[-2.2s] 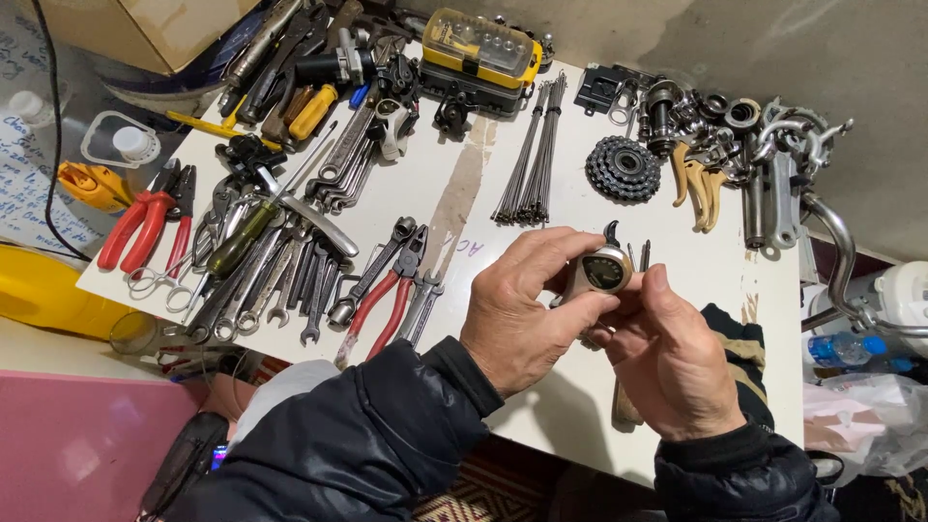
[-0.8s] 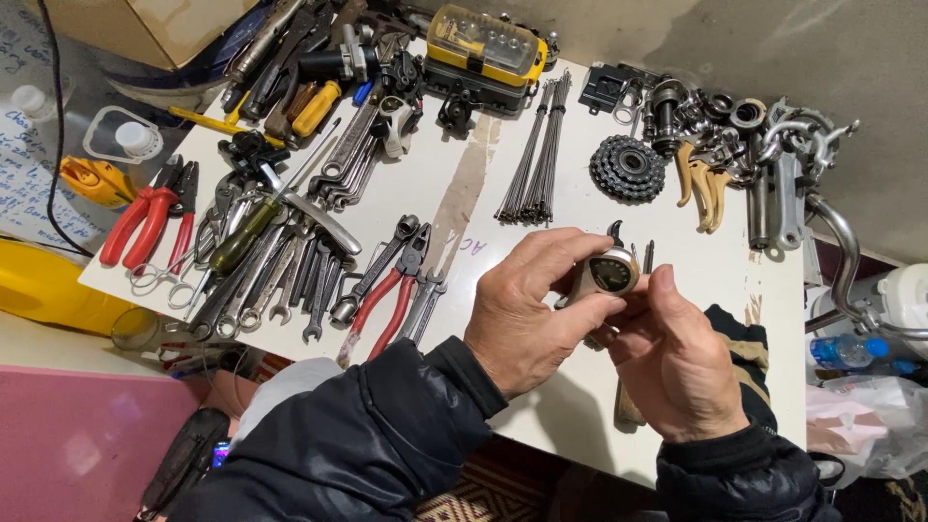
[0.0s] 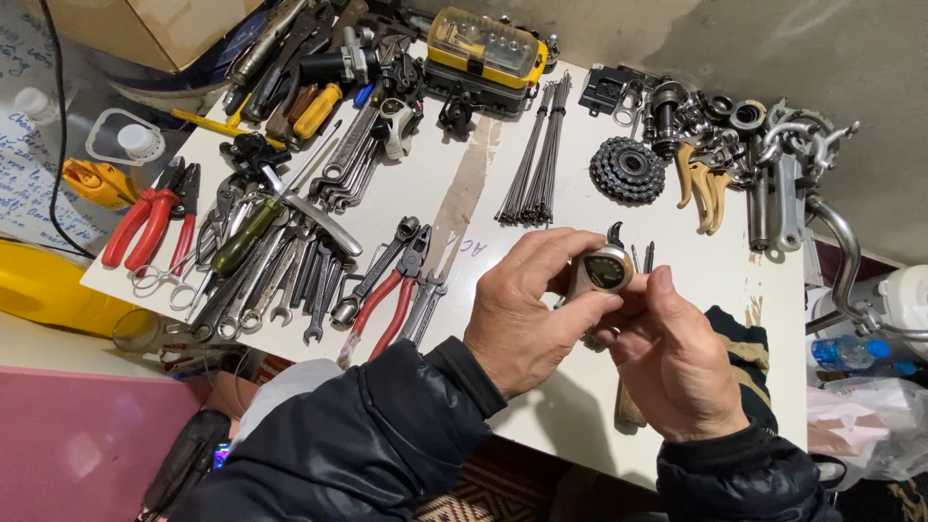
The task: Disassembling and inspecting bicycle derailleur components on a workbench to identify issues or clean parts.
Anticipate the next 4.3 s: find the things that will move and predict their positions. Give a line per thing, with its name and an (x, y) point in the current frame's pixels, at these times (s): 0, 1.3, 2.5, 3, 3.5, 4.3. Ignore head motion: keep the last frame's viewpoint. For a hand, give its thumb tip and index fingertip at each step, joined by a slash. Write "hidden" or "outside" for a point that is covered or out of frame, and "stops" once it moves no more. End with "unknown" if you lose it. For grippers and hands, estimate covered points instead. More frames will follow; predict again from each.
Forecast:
silver gear shifter housing with round dial: (603, 278) (540, 268) (513, 292) (509, 288) (504, 283) (492, 280)
left hand: (610, 298)/(603, 243) (529, 247)/(545, 231) (509, 279)/(517, 271) (507, 279)/(505, 264) (492, 274)/(487, 258) (483, 270)/(477, 254)
right hand: (666, 269)/(610, 288) (634, 315)/(640, 303) (605, 356)/(603, 306) (594, 328)/(608, 299) (577, 310)/(586, 276) (577, 307)/(575, 277)

